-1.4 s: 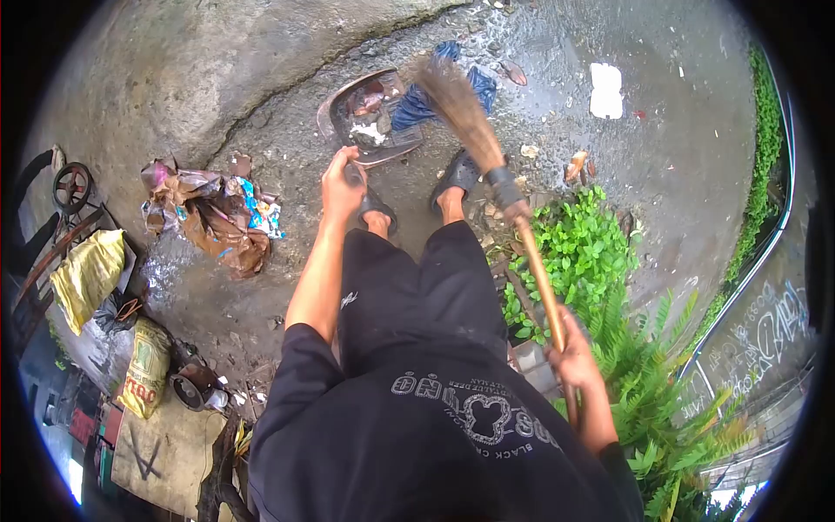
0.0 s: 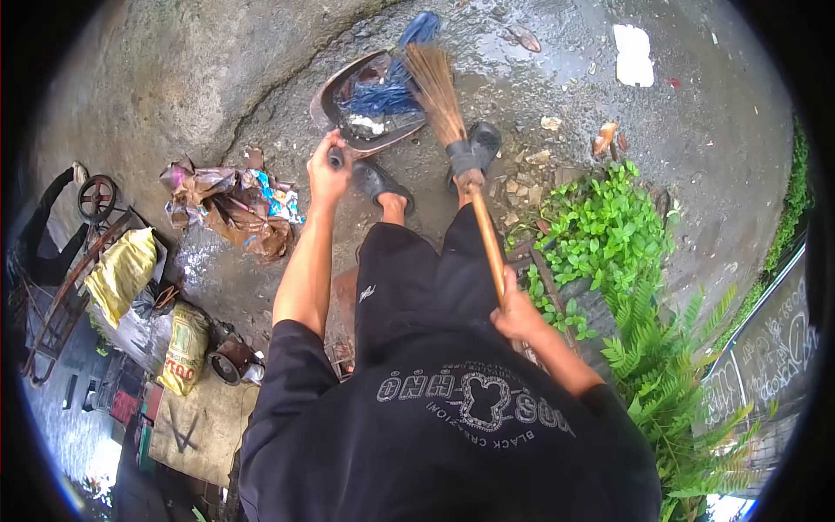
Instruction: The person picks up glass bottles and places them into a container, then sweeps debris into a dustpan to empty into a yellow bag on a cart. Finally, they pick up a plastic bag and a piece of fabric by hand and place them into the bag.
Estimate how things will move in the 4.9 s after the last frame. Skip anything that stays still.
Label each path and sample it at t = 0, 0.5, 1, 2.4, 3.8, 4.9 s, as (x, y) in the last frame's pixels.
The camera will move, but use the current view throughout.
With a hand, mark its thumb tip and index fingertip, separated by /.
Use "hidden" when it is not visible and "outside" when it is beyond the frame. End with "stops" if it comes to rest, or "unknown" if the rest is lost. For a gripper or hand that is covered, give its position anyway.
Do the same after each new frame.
stick broom with wooden handle: (467, 170) (412, 233) (584, 159) (655, 221) (580, 255) (553, 265)
brown long-handled dustpan: (365, 104) (302, 129) (308, 124) (365, 120) (368, 130) (358, 124)
blue shorts on a hanger: (394, 81) (329, 100) (325, 118) (406, 96) (405, 116) (389, 84)
left hand: (345, 148)/(342, 142) (327, 169)/(317, 154) (314, 172)/(302, 157) (334, 149)/(333, 137) (364, 163)/(355, 150) (423, 124)/(422, 101)
right hand: (500, 308)/(509, 263) (483, 350)/(496, 315) (577, 305)/(590, 283) (619, 295)/(635, 280) (522, 360)/(545, 340) (494, 354)/(511, 344)

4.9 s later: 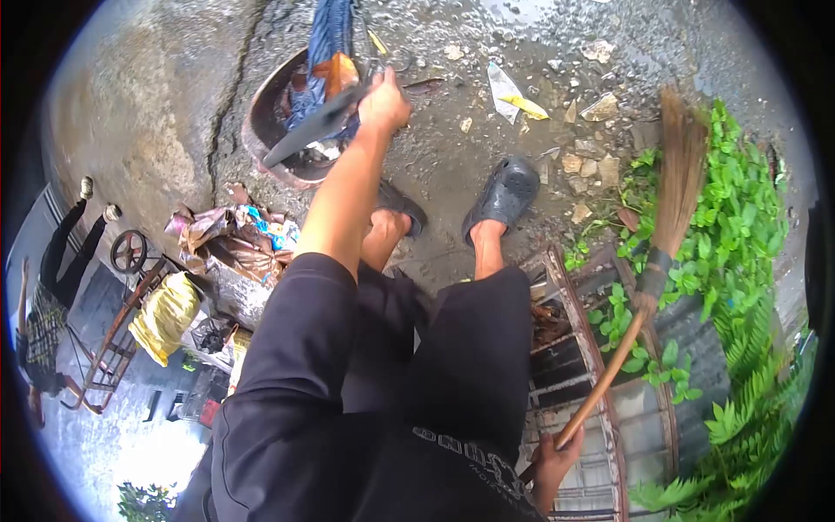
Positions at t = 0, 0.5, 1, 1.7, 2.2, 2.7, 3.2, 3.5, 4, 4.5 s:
stick broom with wooden handle: (648, 290) (643, 283) (625, 317) (626, 357) (551, 516) outside hidden (84, 327) (142, 314) (137, 330)
blue shorts on a hanger: (326, 59) (348, 45) (461, 124) hidden hidden (157, 468) (237, 444) (214, 468) (182, 445) (150, 428)
left hand: (402, 96)/(388, 64) (392, 79)/(380, 88) (264, 106)/(286, 155) unknown
right hand: (548, 434)/(575, 419) (541, 431)/(566, 415) (522, 448)/(537, 441) (519, 452)/(545, 430) outside/(534, 517) unknown

